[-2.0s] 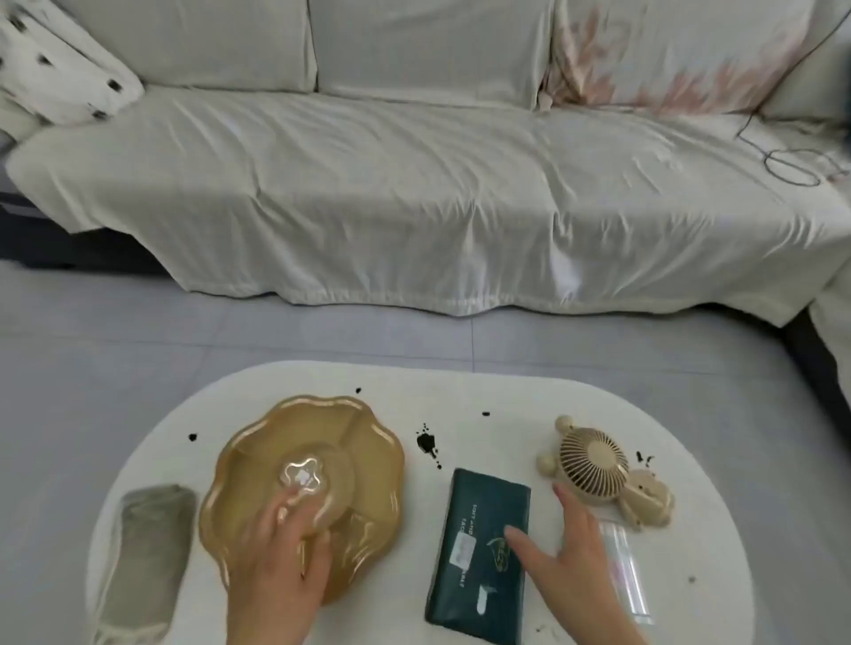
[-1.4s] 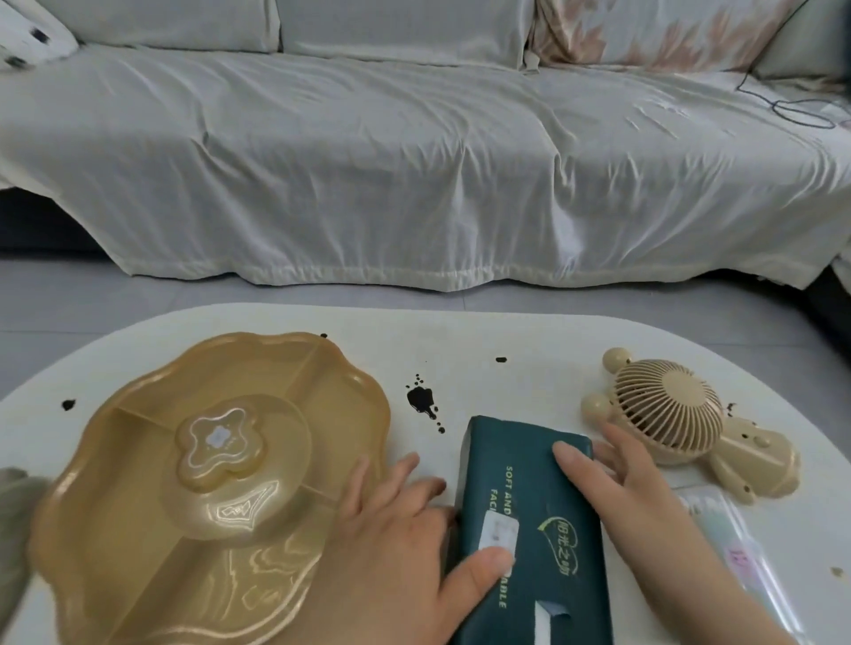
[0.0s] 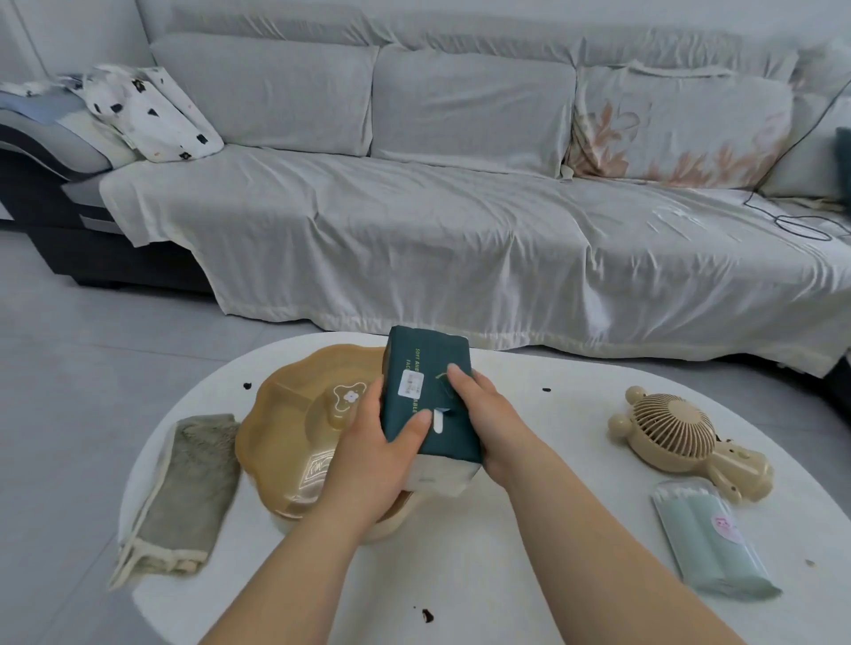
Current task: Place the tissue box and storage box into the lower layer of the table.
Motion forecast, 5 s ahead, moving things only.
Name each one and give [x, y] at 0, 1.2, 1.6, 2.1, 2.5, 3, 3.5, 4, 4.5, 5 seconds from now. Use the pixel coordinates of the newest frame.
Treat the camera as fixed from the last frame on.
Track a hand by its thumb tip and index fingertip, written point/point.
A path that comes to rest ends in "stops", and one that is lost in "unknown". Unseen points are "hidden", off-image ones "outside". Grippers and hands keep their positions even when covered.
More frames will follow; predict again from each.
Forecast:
dark green tissue pack: [431, 406] [415, 410] [415, 410] [415, 410] [420, 407] [416, 405] [471, 454] outside outside outside
amber flower-shaped storage box: [326, 432] [326, 432] [326, 432] [326, 432] [326, 432] [348, 438] [372, 456] outside outside outside
mint green container with clear lid: [711, 539] [685, 512] [347, 389] [259, 416] [275, 415] [289, 409] [311, 431] outside outside outside
left hand: [428, 407]/[413, 375] [300, 451]/[290, 416] [249, 448]/[313, 391] [262, 400]/[257, 399] [266, 394]/[275, 403] [275, 394]/[294, 405] [288, 416]/[274, 383] outside outside outside
right hand: [442, 365]/[442, 370] [658, 532]/[705, 478] [301, 442]/[374, 339] [415, 370]/[443, 319] [450, 396]/[438, 396] [436, 384]/[422, 392] [509, 428]/[485, 426] outside outside outside

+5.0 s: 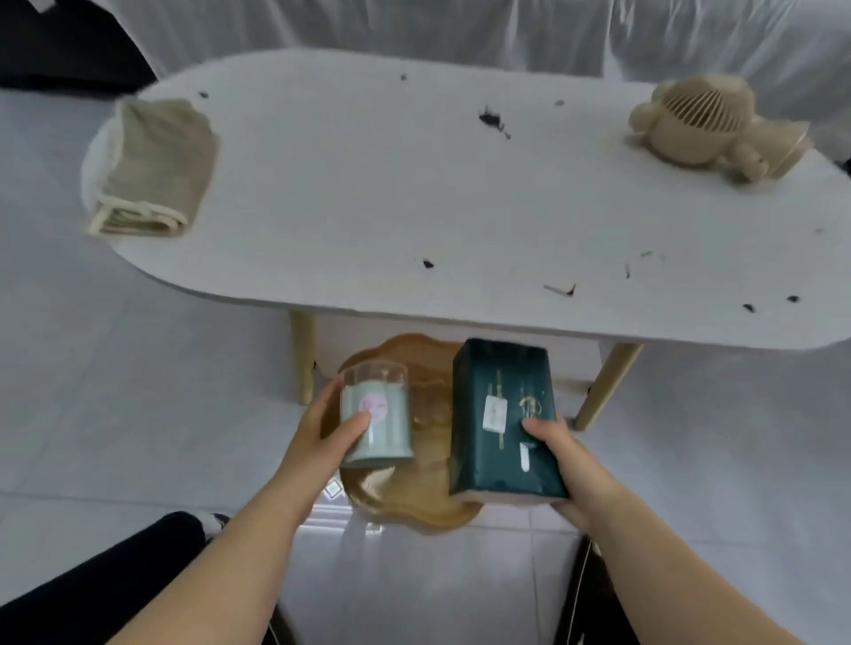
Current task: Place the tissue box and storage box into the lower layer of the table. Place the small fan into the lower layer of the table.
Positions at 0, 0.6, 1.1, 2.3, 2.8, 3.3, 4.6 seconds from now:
dark green tissue pack: [507, 420] [488, 354] [494, 339] [505, 343] stops
amber flower-shaped storage box: [423, 432] [427, 359] [437, 343] [444, 337] [445, 354] stops
mint green container with clear lid: [376, 414] [395, 353] [403, 334] [410, 318] [413, 334] stops
small beige handheld fan: [718, 128] [718, 128] [718, 128] [718, 128] [718, 128] [714, 126] [751, 271]
left hand: [374, 410]/[362, 376] [398, 350]/[397, 331] [382, 326]/[366, 319] [395, 330]/[379, 311] [458, 378]/[466, 375] [406, 227]/[413, 198] [394, 321]/[369, 263]
right hand: [513, 421]/[502, 406] [501, 344]/[496, 338] [515, 319]/[513, 321] [537, 317]/[552, 320] [666, 386]/[646, 375] [745, 158]/[789, 110] [753, 380]/[780, 344]

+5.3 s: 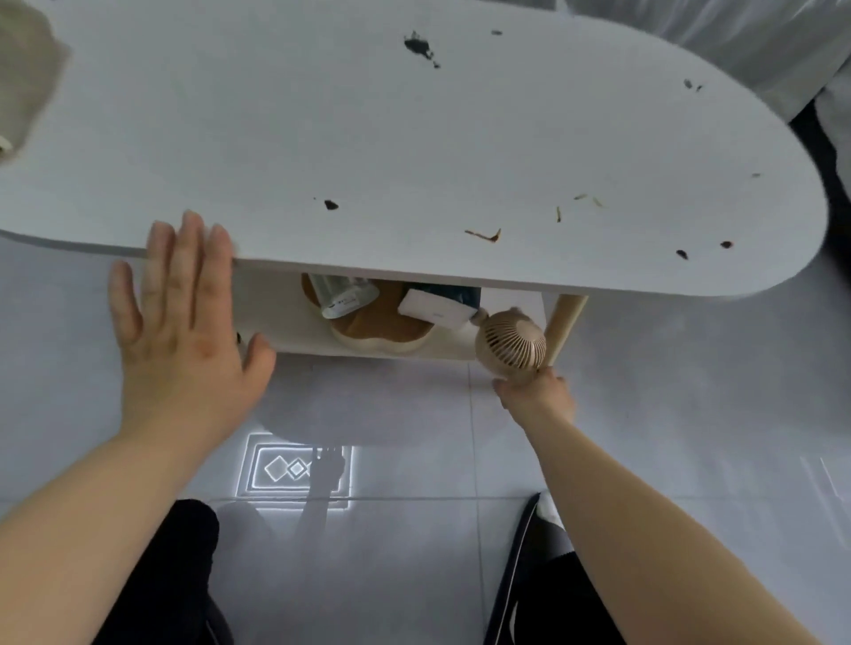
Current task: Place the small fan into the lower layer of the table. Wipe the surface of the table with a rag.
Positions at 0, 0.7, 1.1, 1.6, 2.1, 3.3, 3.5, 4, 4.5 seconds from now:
small beige handheld fan: [512, 347] [509, 323] [507, 322] [507, 322] hidden hidden hidden hidden hidden
gray-green folded rag: [24, 73] [24, 73] [24, 73] [24, 73] [24, 73] [426, 37] [616, 95] [682, 92] [580, 48]
left hand: [256, 338]/[209, 229] [265, 353]/[220, 221] [263, 349]/[216, 221] [247, 340]/[217, 226] outside [188, 72]/[233, 75] [313, 83]/[327, 44] [362, 89]/[368, 54] [366, 87]/[368, 70]
right hand: [496, 379]/[529, 378] [493, 354]/[522, 343] [513, 356]/[498, 352] [499, 369]/[496, 369] [285, 220]/[231, 192] outside [643, 52]/[648, 29] [700, 104]/[686, 71] [606, 58]/[592, 24]

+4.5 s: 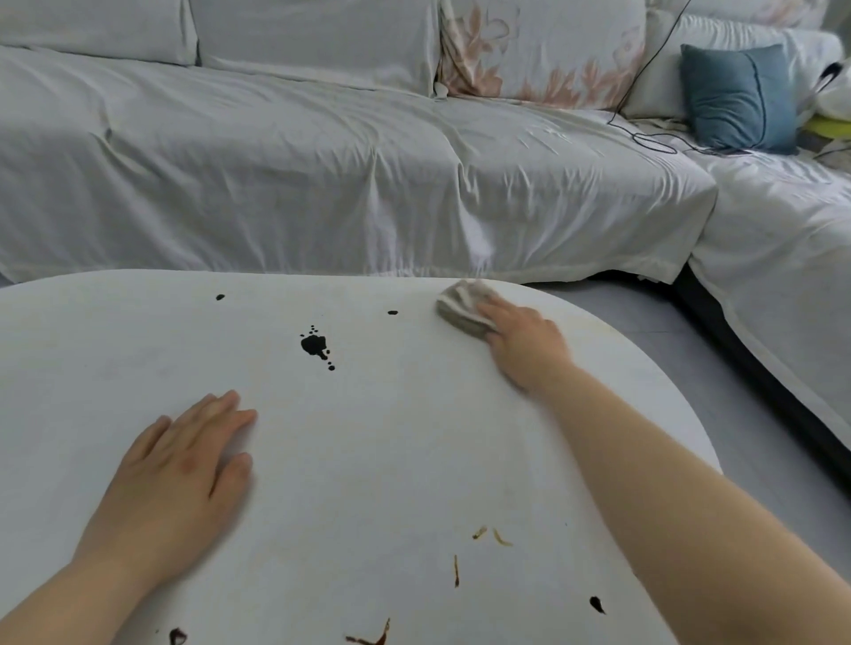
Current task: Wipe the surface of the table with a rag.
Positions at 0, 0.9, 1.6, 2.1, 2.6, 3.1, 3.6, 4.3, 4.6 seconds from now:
gray-green folded rag: [471, 309] [590, 305] [549, 305] [604, 339] [669, 424] [639, 440] [531, 509] [602, 525] [286, 598]
left hand: [238, 447]/[254, 398] [237, 455]/[255, 404] [242, 443]/[254, 400] [237, 441]/[248, 395] [141, 508]/[175, 453] [114, 622]/[153, 534] [112, 632]/[148, 550] outside/[148, 544] outside/[145, 546]
right hand: [491, 329]/[474, 298] [596, 330]/[586, 303] [556, 336]/[541, 298] [613, 373]/[595, 337] [686, 466]/[662, 424] [662, 483]/[634, 433] [575, 587]/[532, 516] [601, 603]/[597, 528] outside

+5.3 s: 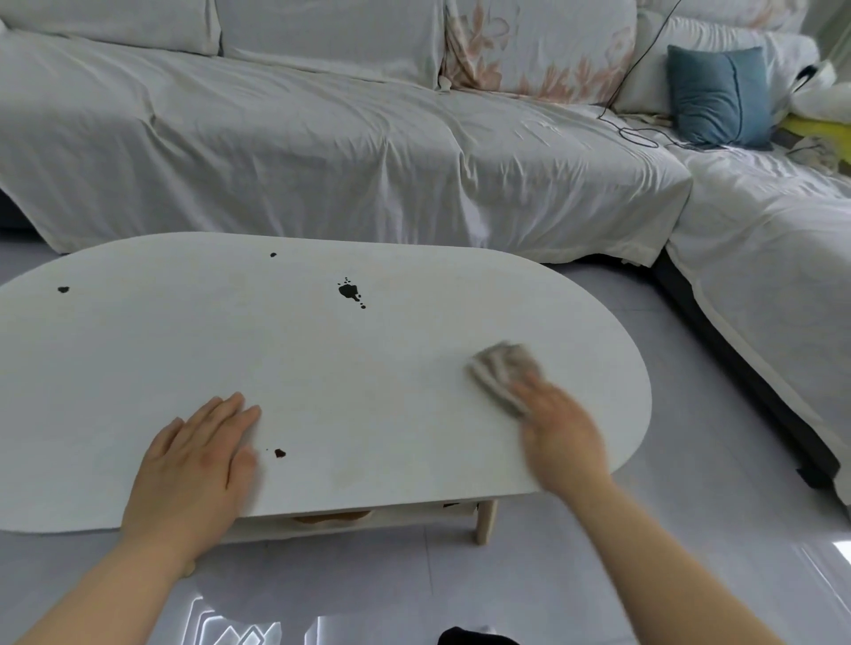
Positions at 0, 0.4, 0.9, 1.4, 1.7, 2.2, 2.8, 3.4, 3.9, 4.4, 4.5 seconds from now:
gray-green folded rag: [507, 375] [377, 392] [473, 275] [349, 260] [334, 263] [325, 265] [296, 277] [336, 297] [412, 317] [327, 259] [231, 291]
left hand: [244, 447]/[253, 405] [246, 425]/[256, 393] [216, 372]/[220, 340] [215, 369]/[221, 343] [213, 365]/[220, 336] stops
right hand: [524, 413]/[504, 373] [392, 490]/[374, 433] [473, 300]/[469, 275] [369, 277]/[351, 257] [348, 284]/[331, 260] [339, 289]/[316, 259] [308, 304]/[289, 274] [357, 315]/[334, 292] [441, 288]/[457, 271] [316, 277]/[314, 264] [241, 310]/[230, 292]

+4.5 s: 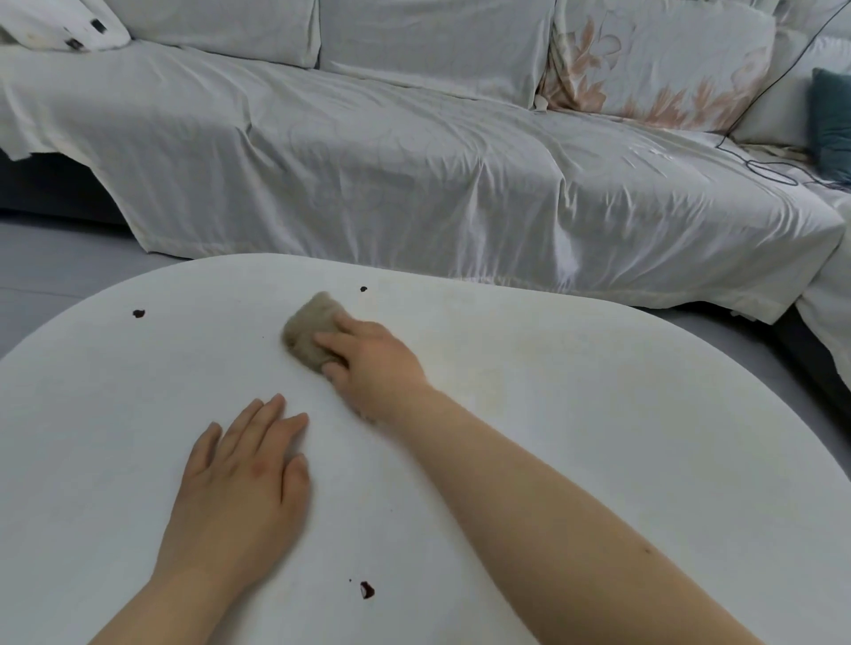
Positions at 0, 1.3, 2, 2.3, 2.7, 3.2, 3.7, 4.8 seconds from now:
gray-green folded rag: [316, 332] [382, 391] [545, 415] [345, 498] [516, 504] [541, 560] [439, 573] [369, 329]
left hand: [291, 449]/[302, 395] [285, 443]/[299, 399] [204, 519]/[228, 449] [185, 545]/[203, 477] [187, 547]/[203, 478] [192, 547]/[205, 482] [188, 549]/[204, 485] [113, 483]/[106, 414]
right hand: [328, 359]/[315, 335] [404, 420]/[386, 382] [555, 443]/[542, 397] [358, 576]/[339, 514] [524, 554]/[519, 483] outside/[537, 590] outside/[449, 644] [363, 355]/[364, 320]

